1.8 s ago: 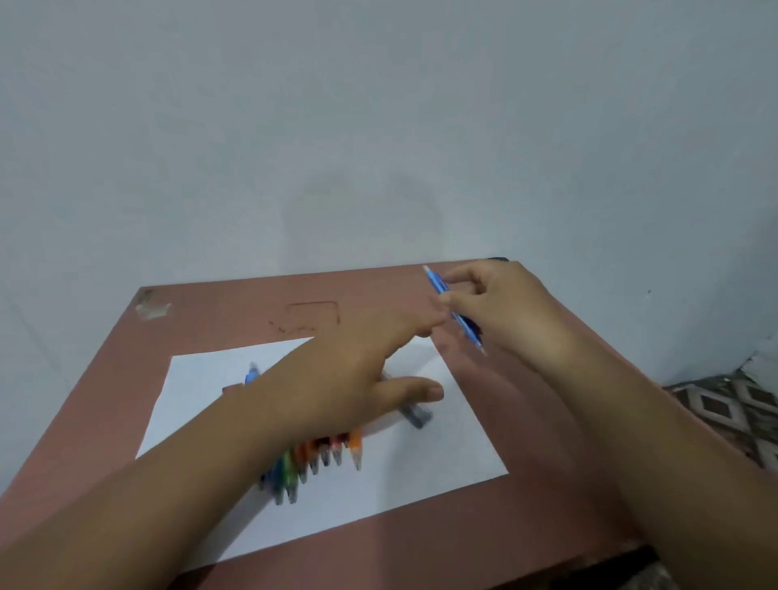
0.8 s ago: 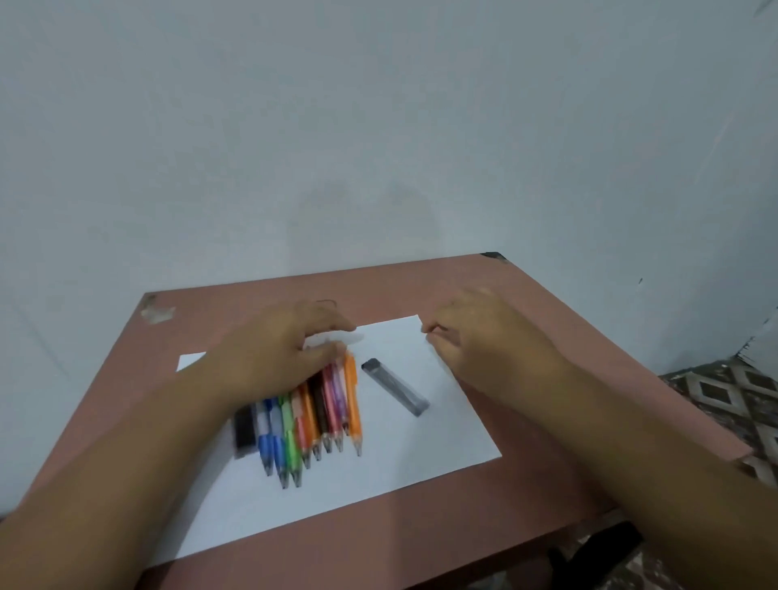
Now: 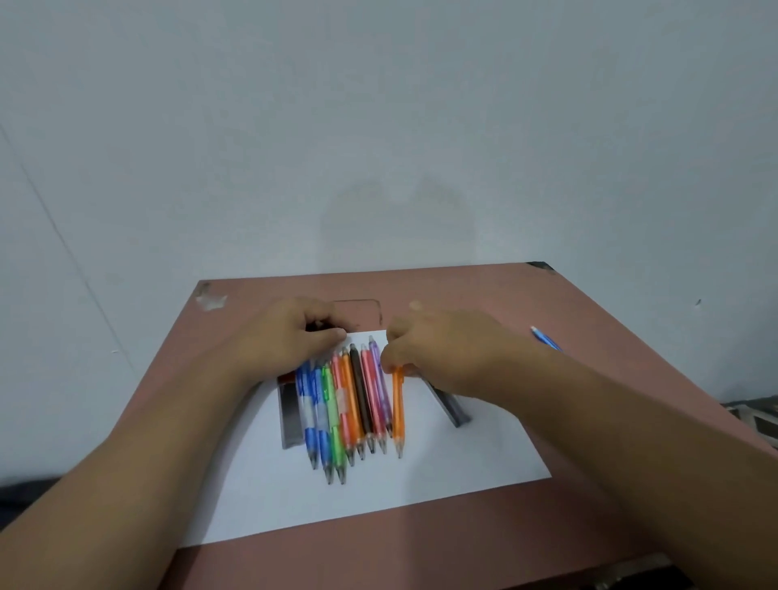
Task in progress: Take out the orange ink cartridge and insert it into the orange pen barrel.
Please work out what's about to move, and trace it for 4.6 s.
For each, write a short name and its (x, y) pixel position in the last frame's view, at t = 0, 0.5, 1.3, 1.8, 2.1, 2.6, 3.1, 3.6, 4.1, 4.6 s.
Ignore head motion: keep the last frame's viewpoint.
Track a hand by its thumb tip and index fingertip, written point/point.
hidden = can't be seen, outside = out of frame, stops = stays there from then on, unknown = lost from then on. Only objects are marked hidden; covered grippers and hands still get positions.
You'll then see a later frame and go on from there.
orange mechanical pencil: (399, 406) (385, 301) (346, 271) (352, 276) (353, 279) (344, 280) (341, 280) (341, 281) stops
small clear pencil cap: hidden hidden (398, 272) (401, 278) (403, 279) (409, 281) (406, 341) stops
tiny white pencil eraser: hidden hidden hidden hidden hidden (395, 279) (392, 278) (392, 280) (400, 287) (410, 324)
left hand: (346, 328)/(357, 332) (319, 283)/(338, 292) (328, 284)/(334, 268) (328, 286)/(334, 274) (332, 291)/(337, 279) (323, 286)/(327, 276) (318, 284)/(324, 273) (320, 284)/(324, 273) (327, 289)/(332, 279) (325, 288)/(329, 279)
right hand: (394, 375)/(378, 359) (424, 292)/(407, 298) (395, 276)/(402, 258) (403, 279)/(403, 268) (406, 277)/(416, 255) (413, 278)/(422, 255) (408, 333)/(399, 282) (401, 343)/(399, 305) (407, 288)/(404, 289) (416, 320)/(420, 327)

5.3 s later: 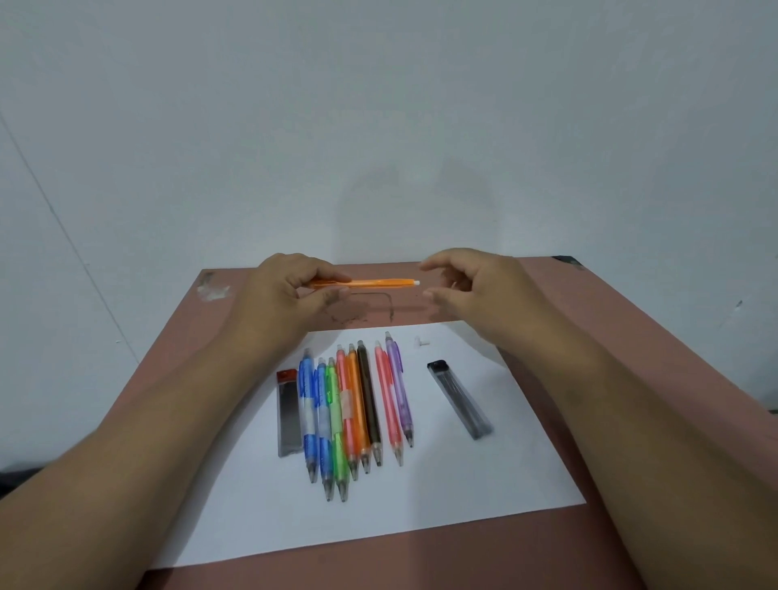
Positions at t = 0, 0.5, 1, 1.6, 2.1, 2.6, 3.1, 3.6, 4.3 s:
orange mechanical pencil: (365, 282) (384, 301) (391, 324) (398, 331) stops
clear lead case with black cap: (459, 399) (459, 399) (459, 399) (461, 402) (427, 348) (414, 319) (429, 278) (418, 283) (420, 278)
left hand: (342, 285)/(351, 274) (362, 307)/(366, 303) (364, 324)/(371, 317) (368, 308)/(369, 313) (393, 318)/(404, 303) (377, 292)/(396, 279) (382, 287)/(399, 276) (380, 291)/(397, 288) (378, 292)/(393, 288)
right hand: (427, 292)/(420, 268) (435, 295)/(423, 295) (441, 321)/(429, 321) (425, 390)/(466, 370) (398, 334)/(417, 328) (401, 328)/(395, 298) (433, 293)/(407, 268) (429, 278)/(399, 270) (429, 282)/(395, 204)

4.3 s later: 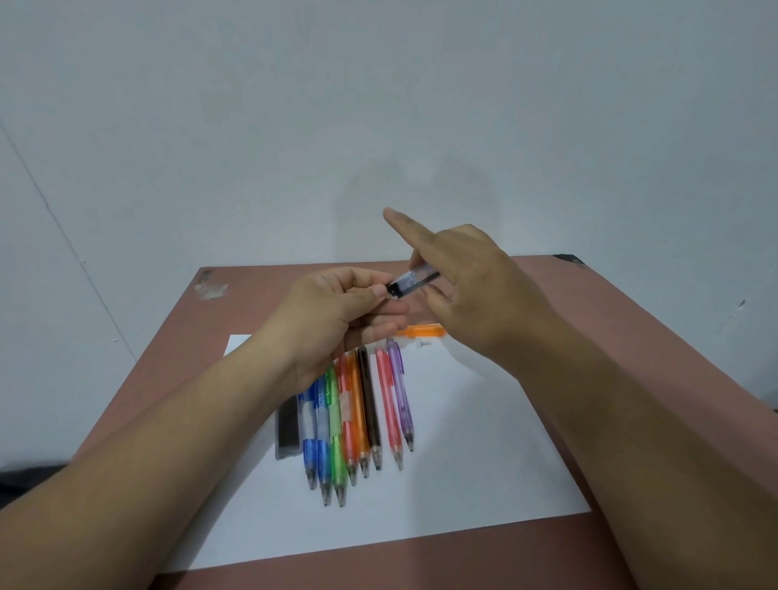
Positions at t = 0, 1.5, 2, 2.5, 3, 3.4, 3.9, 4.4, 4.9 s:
clear lead case with black cap: (421, 276) (423, 272) (423, 272) (425, 270) (433, 265) (437, 267) (431, 271) stops
thin pencil lead: hidden hidden (382, 295) (379, 290) (377, 285) (377, 266) (373, 260) stops
left hand: (378, 291)/(393, 287) (382, 292)/(395, 301) (370, 289)/(389, 295) (376, 291)/(383, 300) (364, 281)/(370, 289) (355, 262)/(361, 267) (348, 252)/(357, 250) (343, 245)/(354, 246) (342, 246)/(352, 243)
right hand: (430, 281)/(395, 201) (434, 274)/(398, 228) (434, 277)/(401, 226) (437, 274)/(404, 226) (441, 271)/(416, 223) (435, 272)/(421, 229) (427, 279)/(418, 231) stops

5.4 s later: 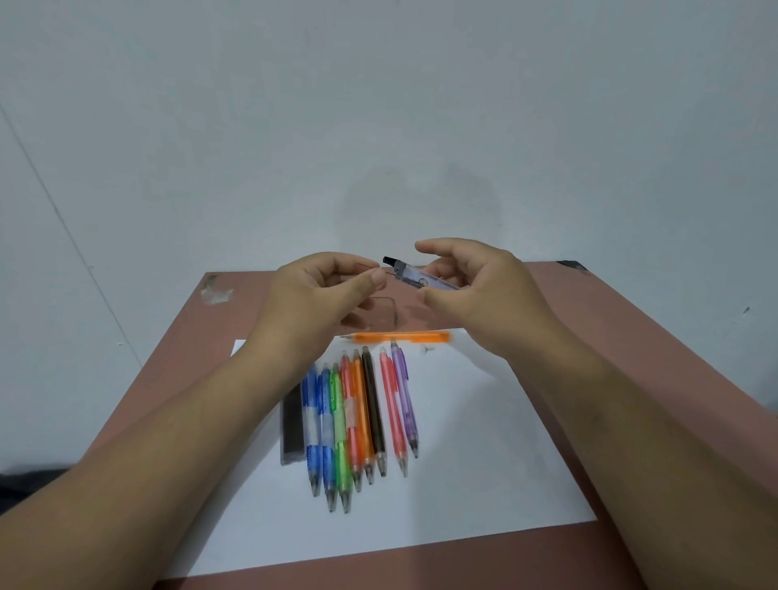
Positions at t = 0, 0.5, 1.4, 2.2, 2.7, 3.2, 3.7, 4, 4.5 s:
orange mechanical pencil: (397, 337) (397, 337) (397, 337) (397, 337) (397, 337) (402, 336) (386, 291) stops
clear lead case with black cap: (429, 281) (428, 282) (433, 284) (456, 395) (464, 397) stops
thin pencil lead: (385, 273) (380, 268) (346, 256) (370, 280) (396, 290) (421, 273) (454, 232) (464, 220) (460, 222)
left hand: (378, 270)/(376, 266) (366, 264)/(371, 265) (313, 245)/(322, 249) (348, 261)/(348, 266) (393, 282)/(393, 285) (389, 324)/(389, 334) (362, 297)/(371, 301) (364, 294)/(370, 295) (367, 296)/(376, 296)
right hand: (423, 291)/(417, 241) (423, 291)/(417, 241) (421, 281)/(429, 217) (443, 405)/(408, 366) (405, 302)/(400, 303) (424, 288)/(421, 288) (440, 252)/(439, 251) (446, 239)/(443, 242) (441, 244)/(439, 244)

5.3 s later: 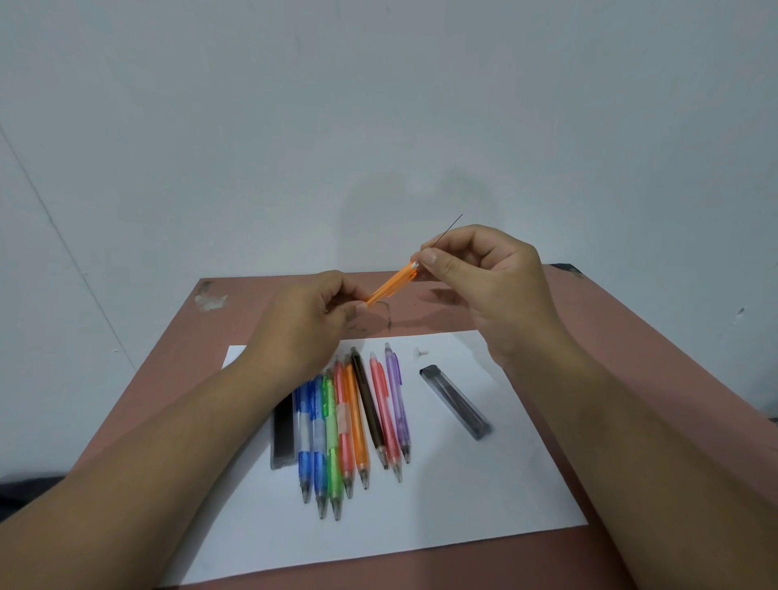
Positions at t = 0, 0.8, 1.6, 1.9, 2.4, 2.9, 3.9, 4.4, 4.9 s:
orange mechanical pencil: (377, 297) (377, 296) (370, 289) (372, 294) (372, 293) (369, 297) (361, 292) (365, 293) (378, 290)
small clear pencil cap: (418, 353) (418, 353) (418, 353) (418, 353) (418, 353) (418, 353) (420, 284) (416, 281) (426, 275)
tiny white pencil eraser: (425, 354) (425, 354) (424, 352) (419, 272) (420, 269) (422, 291) (409, 281) (412, 283) hidden
left hand: (363, 301)/(371, 303) (364, 302)/(372, 304) (358, 298)/(372, 294) (350, 298)/(372, 291) (350, 301)/(372, 292) (341, 298)/(365, 288) (334, 292)/(350, 285) (338, 295)/(357, 287) (351, 296)/(368, 283)
right hand: (426, 254)/(427, 252) (417, 269)/(418, 247) (426, 343)/(432, 351) (424, 275)/(425, 274) (428, 275)/(427, 273) (431, 292)/(425, 296) (424, 288)/(418, 284) (421, 280)/(419, 272) (424, 270)/(423, 272)

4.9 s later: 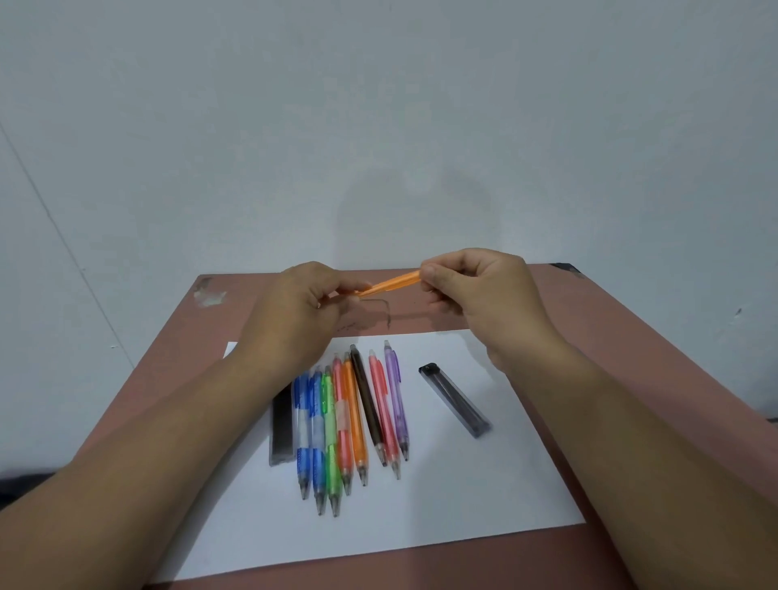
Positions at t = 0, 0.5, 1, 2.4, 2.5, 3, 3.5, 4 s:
orange mechanical pencil: (378, 287) (468, 281) (475, 288) stops
small clear pencil cap: (427, 273) (510, 235) (523, 243) (527, 243) (525, 245) (527, 243) stops
left hand: (351, 293)/(368, 281) (381, 275)/(401, 298) (381, 277)/(409, 313) (389, 291)/(424, 331) (389, 292)/(424, 332) (397, 299)/(428, 332) (392, 355)/(430, 325) (389, 356)/(427, 325)
right hand: (424, 268)/(423, 270) (509, 224)/(485, 243) (514, 236)/(500, 261) (516, 237)/(505, 260) (515, 238)/(505, 260) (516, 237)/(505, 261) stops

